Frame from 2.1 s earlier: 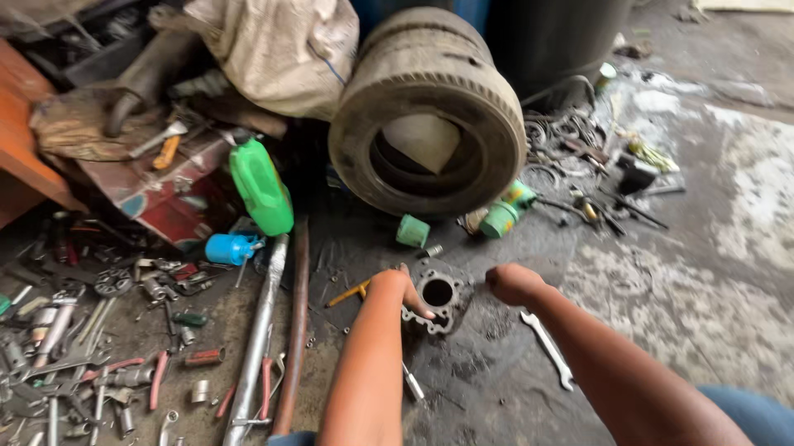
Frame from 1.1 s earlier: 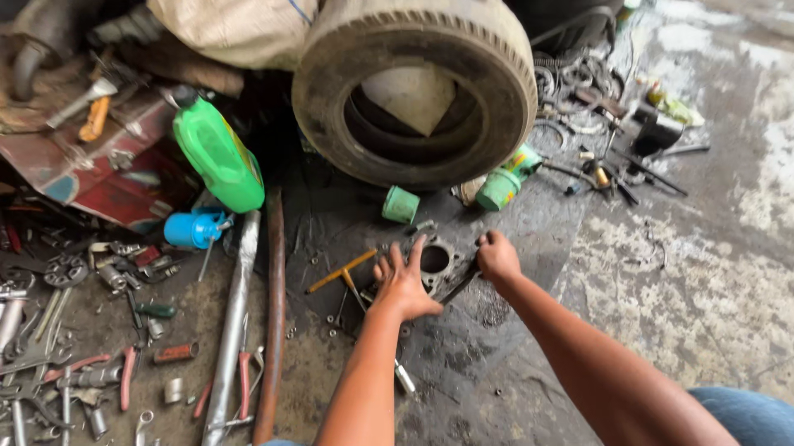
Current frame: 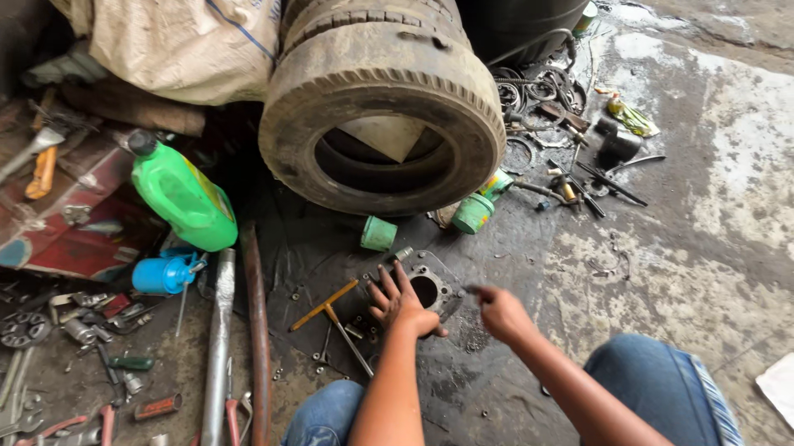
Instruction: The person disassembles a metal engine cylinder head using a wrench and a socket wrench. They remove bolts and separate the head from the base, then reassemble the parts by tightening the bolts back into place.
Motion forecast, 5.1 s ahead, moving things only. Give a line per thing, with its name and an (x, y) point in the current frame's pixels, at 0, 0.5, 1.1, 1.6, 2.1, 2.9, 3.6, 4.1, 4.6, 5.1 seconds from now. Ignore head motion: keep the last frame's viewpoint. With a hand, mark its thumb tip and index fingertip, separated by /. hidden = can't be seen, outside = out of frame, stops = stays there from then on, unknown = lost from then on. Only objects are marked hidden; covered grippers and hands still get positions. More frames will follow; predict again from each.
flat metal scraper blade: (473, 290) (461, 299) (456, 292) (456, 304) (455, 308) (458, 298) stops
left hand: (447, 333)/(392, 260) (436, 340)/(403, 256) (438, 338)/(403, 256) (429, 343)/(404, 256) (451, 327)/(405, 250) (464, 323)/(414, 254) (459, 310)/(410, 256) (449, 317)/(409, 252) (456, 320)/(415, 249) (461, 325)/(417, 251)
right hand: (487, 302)/(470, 287) (470, 311)/(460, 291) (471, 308)/(455, 282) (469, 316)/(453, 293) (477, 324)/(457, 298) (474, 323)/(459, 293) (466, 325)/(460, 302) (461, 320)/(459, 302) (465, 323)/(458, 300) (466, 325)/(459, 303)

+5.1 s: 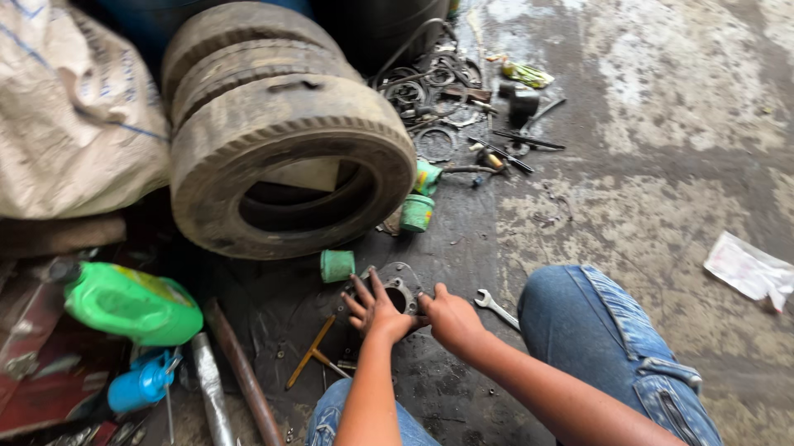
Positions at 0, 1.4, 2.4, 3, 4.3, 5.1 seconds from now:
flat metal scraper blade: (421, 297) (418, 302) (436, 306) (419, 300) (403, 268) (399, 263)
right hand: (437, 317)/(423, 299) (438, 323)/(418, 299) (454, 321)/(436, 306) (441, 315)/(418, 297) (426, 271)/(413, 265) (422, 271)/(413, 263)

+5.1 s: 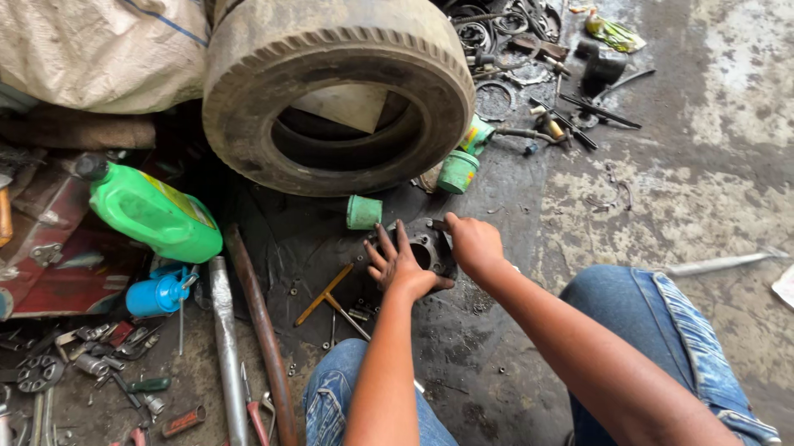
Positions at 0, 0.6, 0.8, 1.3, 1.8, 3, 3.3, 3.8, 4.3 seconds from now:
right hand: (461, 237)/(452, 226) (450, 239)/(448, 231) (454, 239)/(452, 233) (453, 237)/(454, 233) (448, 235)/(451, 232) stops

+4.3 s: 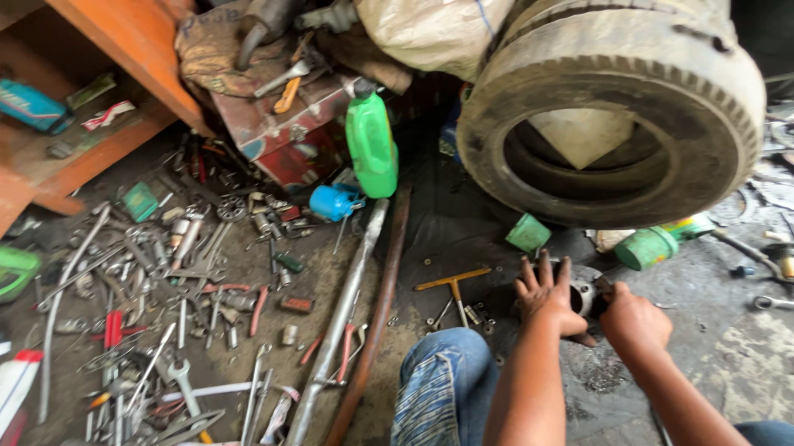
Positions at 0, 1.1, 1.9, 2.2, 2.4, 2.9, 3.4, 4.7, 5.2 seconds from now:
flat metal scraper blade: (603, 287) (612, 295) (625, 299) (624, 299) (620, 298) (625, 301) (625, 296) (626, 295) (622, 304)
left hand: (590, 342)/(562, 254) (595, 347)/(564, 258) (599, 350)/(570, 259) (598, 349)/(567, 259) (597, 348)/(566, 257) (599, 351)/(570, 258) stops
right hand: (612, 308)/(619, 298) (628, 314)/(625, 309) (634, 325)/(635, 319) (633, 323)/(632, 317) (631, 327)/(632, 318) (633, 321)/(637, 318) (636, 321)/(634, 315) (635, 320)/(635, 316) (627, 328)/(629, 321)

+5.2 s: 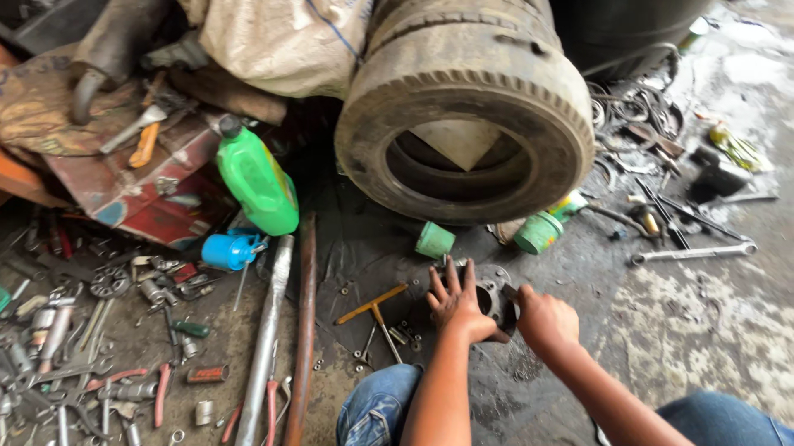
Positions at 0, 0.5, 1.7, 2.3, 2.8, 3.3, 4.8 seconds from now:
finned metal engine cylinder: (489, 299) (487, 297) (493, 296) (482, 290) (469, 292) (482, 287) (503, 304)
flat metal scraper blade: (510, 292) (517, 293) (637, 325) stops
small silver combination wrench: hidden (649, 409) (649, 409) (653, 392) (552, 366) (567, 349) (601, 395)
left hand: (507, 339)/(463, 254) (511, 340)/(470, 254) (518, 344)/(481, 257) (503, 328)/(460, 260) (461, 304)/(432, 301) (415, 285)/(411, 285) (484, 304)/(485, 282)
right hand: (523, 308)/(524, 300) (523, 304)/(527, 300) (651, 340)/(656, 304) (656, 387)/(660, 380) (540, 341)/(549, 345) (553, 329)/(563, 330) (551, 315)/(555, 321)

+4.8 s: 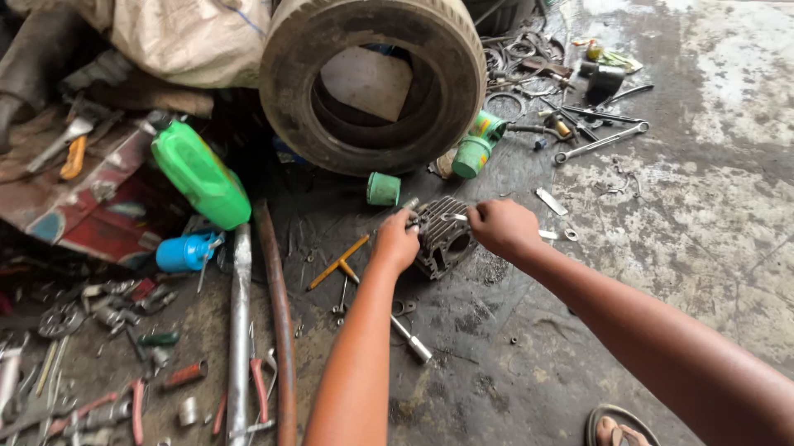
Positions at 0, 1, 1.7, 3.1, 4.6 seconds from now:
small silver combination wrench: (502, 227) (477, 200) (449, 217) (476, 229) (453, 203)
left hand: (417, 228)/(414, 210) (442, 245)/(411, 213) (446, 239)/(406, 217) (453, 240)/(413, 216) (450, 239)/(406, 224)
right hand: (468, 208)/(477, 220) (428, 208)/(455, 213) (435, 216)/(461, 233) (494, 238)/(505, 258) (483, 190)/(475, 192)

